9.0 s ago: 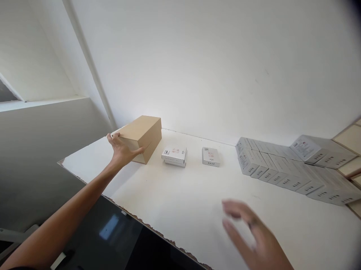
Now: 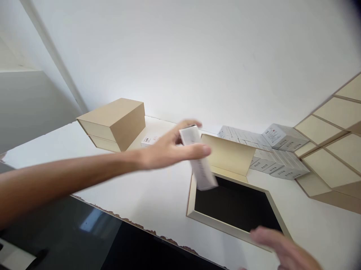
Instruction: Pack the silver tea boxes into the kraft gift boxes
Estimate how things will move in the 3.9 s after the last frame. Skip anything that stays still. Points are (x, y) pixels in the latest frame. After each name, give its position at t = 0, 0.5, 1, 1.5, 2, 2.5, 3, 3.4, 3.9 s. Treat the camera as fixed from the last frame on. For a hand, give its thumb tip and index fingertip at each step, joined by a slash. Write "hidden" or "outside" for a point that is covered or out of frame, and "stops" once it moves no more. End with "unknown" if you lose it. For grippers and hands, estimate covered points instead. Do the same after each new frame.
kraft gift box with black lining: (232, 197) (232, 197) (232, 197) (232, 197) (232, 197) (232, 197) (232, 197) (232, 197) (223, 191)
silver tea box: (198, 158) (238, 221) (201, 192) (202, 194) stops
silver tea box: (150, 140) (150, 140) (150, 140) (158, 140) (229, 177) (228, 204) (217, 182) (206, 184) (203, 186)
left hand: (208, 151)/(200, 126) (229, 196)/(228, 229) (174, 208)/(180, 237) (161, 151)/(162, 132) (241, 186)/(217, 153) (225, 172)/(224, 206) (223, 203)/(207, 208) (192, 173)/(182, 181) (187, 217)/(198, 167)

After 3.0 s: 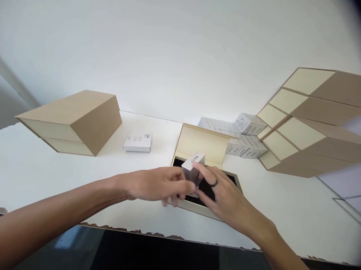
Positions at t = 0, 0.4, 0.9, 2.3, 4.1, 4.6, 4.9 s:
kraft gift box with black lining: (208, 173) (208, 173) (202, 177) (206, 186) stops
silver tea box: (193, 170) (185, 174) (184, 176) (180, 199) (193, 204) stops
silver tea box: (138, 142) (138, 142) (138, 142) (138, 142) (138, 142) (146, 140) (213, 179)
left hand: (200, 189)/(187, 196) (171, 165)/(163, 175) (170, 208)/(179, 158) (157, 206)/(169, 149) (176, 151)/(168, 138) (145, 151)/(147, 135) (206, 195)/(211, 172)
right hand: (199, 191)/(193, 166) (188, 190)/(182, 170) (182, 191)/(194, 181) (183, 223)/(175, 170) unknown

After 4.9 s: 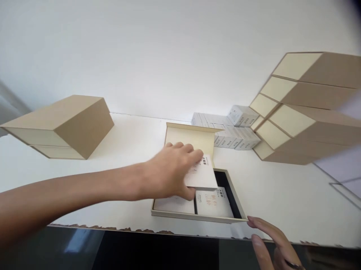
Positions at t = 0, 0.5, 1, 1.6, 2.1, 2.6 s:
kraft gift box with black lining: (199, 187) (199, 187) (199, 187) (199, 187) (199, 187) (195, 178)
silver tea box: (199, 173) (216, 192) (209, 198) (211, 204) stops
left hand: (192, 189)/(197, 165) (189, 211)/(186, 181) (183, 227)/(189, 193) (176, 229)/(195, 198) (190, 218)/(188, 179) (173, 150)/(166, 144)

